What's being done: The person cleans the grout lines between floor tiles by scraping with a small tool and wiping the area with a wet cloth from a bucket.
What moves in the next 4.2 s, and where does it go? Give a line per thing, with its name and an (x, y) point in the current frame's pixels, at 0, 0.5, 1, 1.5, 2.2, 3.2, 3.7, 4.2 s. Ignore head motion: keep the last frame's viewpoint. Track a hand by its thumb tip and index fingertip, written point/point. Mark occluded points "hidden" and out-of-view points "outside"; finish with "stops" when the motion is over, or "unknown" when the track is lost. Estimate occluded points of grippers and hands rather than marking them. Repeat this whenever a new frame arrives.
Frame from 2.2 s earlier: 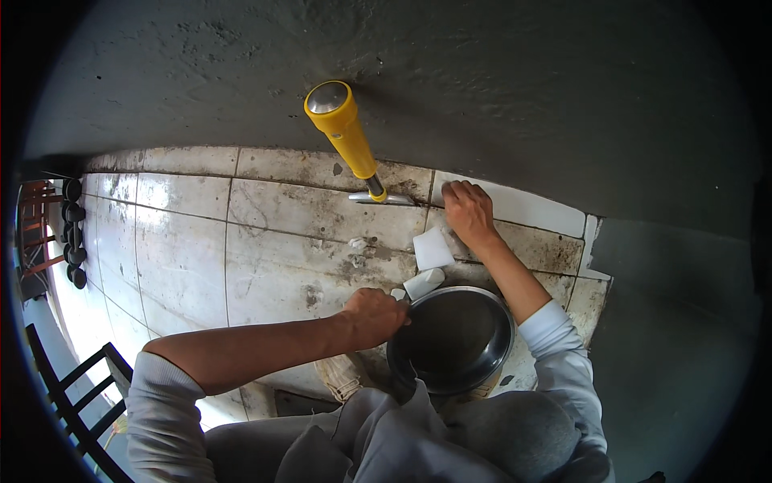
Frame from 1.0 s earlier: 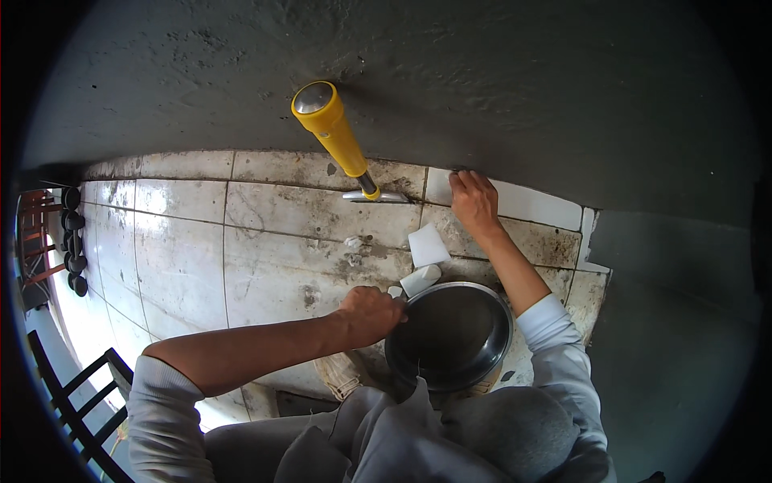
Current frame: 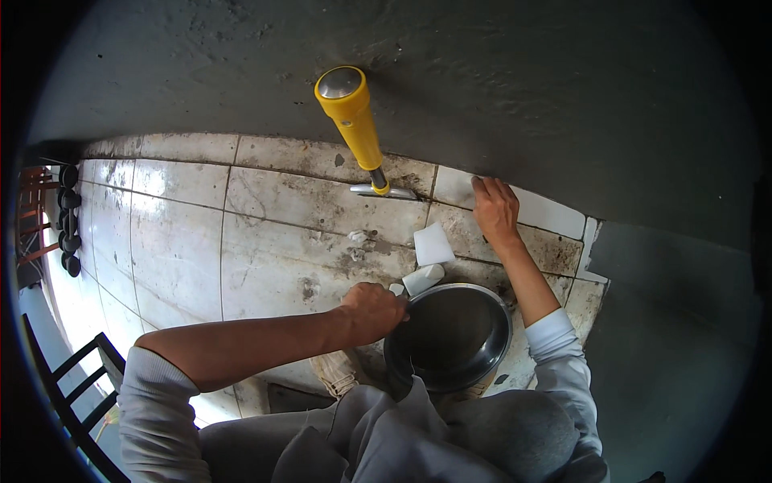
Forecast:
small white sponge piece: hidden hidden hidden hidden hidden (465, 176) (459, 181) (461, 193)
right hand: (478, 193)/(475, 183) (482, 189)/(477, 180) (478, 189)/(474, 180) (476, 190)/(470, 180) (487, 193)/(483, 185) (469, 191)/(464, 184) (468, 193)/(464, 187) (466, 199)/(464, 195)

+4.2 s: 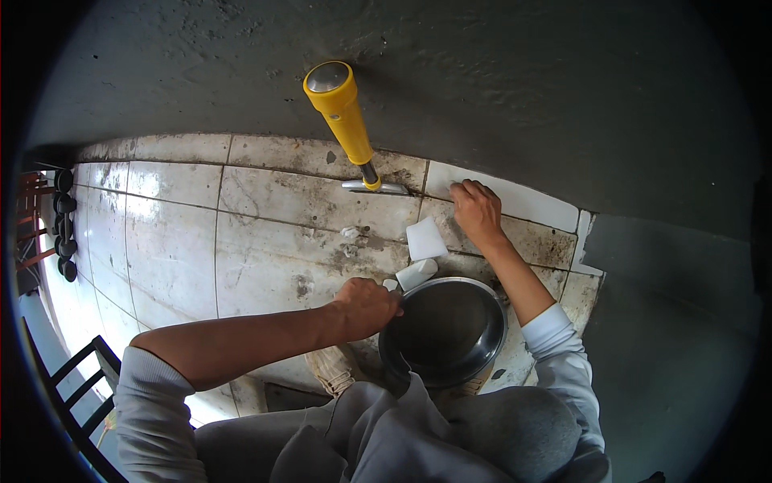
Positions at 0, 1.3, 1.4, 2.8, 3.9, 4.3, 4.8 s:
small white sponge piece: (454, 188) (442, 171) (443, 171) (439, 176) hidden hidden hidden
right hand: (459, 194)/(457, 190) (450, 188)/(445, 187) (450, 187)/(446, 187) (449, 186)/(445, 183) (454, 180)/(454, 172) (459, 183)/(458, 174) (453, 184)/(451, 174)

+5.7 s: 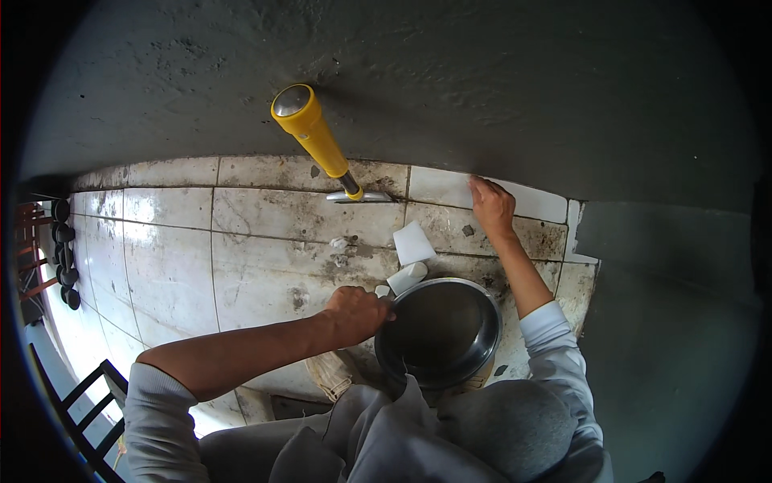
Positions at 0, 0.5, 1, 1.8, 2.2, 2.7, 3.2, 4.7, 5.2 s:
round metal bowl: (438, 333) (437, 334) (437, 333) (438, 333) (437, 332) (438, 332) (438, 333) (463, 313) (526, 308)
small white sponge piece: hidden hidden hidden hidden hidden hidden hidden (466, 307) (517, 303)
gray cloth: hidden hidden hidden hidden hidden hidden hidden (376, 337) (453, 336)
left hand: (394, 321)/(378, 313) (392, 321)/(376, 314) (393, 321)/(375, 313) (393, 322)/(374, 315) (394, 322)/(376, 314) (391, 321)/(377, 315) (390, 319)/(373, 312) (395, 314)/(391, 304) (478, 311)/(465, 300)
right hand: (471, 185)/(471, 179) (477, 192)/(475, 186) (472, 189)/(471, 183) (486, 188)/(485, 182) (490, 188)/(490, 182) (490, 190)/(489, 184) (490, 189)/(489, 183) (471, 314)/(468, 309) (520, 311)/(520, 305)

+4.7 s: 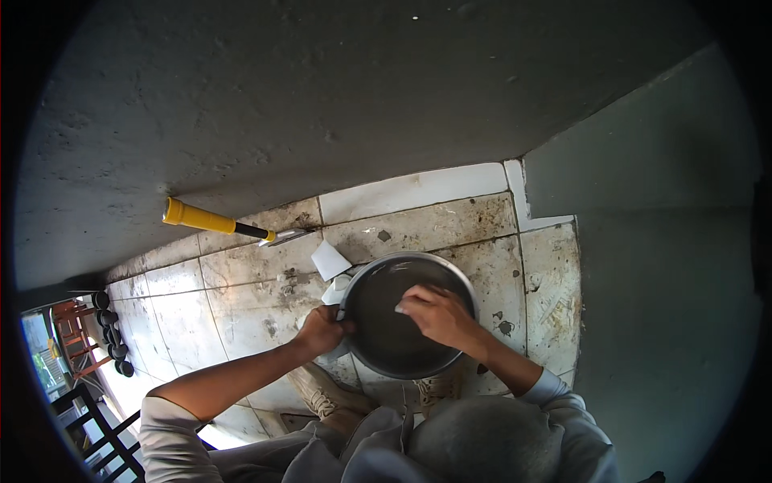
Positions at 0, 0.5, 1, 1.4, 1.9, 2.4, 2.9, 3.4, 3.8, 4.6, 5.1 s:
round metal bowl: (409, 315) (476, 297) (477, 301) stops
small white sponge piece: (401, 309) (471, 293) (483, 297) (491, 285) (485, 281) (485, 280) (427, 199) hidden hidden hidden hidden
gray cloth: (337, 350) (403, 340) (403, 344) (388, 354) (261, 357) (243, 353) (258, 391) (263, 407) (265, 403) (270, 402) (267, 392)
left hand: (349, 327)/(348, 319) (422, 311)/(413, 302) (427, 314)/(418, 304) (427, 317)/(402, 301) (293, 325)/(281, 309) (262, 318)/(263, 315) (260, 357)/(268, 357) (263, 374)/(272, 375) (270, 369)/(278, 368) (275, 367)/(283, 368) (274, 358)/(282, 358)
right hand: (408, 315)/(404, 311) (478, 301)/(475, 294) (487, 304)/(486, 294) (495, 287)/(492, 281) (488, 286)/(491, 277) (487, 284)/(489, 276) (436, 202)/(429, 198) (437, 194)/(432, 194) (436, 199)/(431, 200) (393, 208)/(390, 212) (380, 210)/(377, 215)

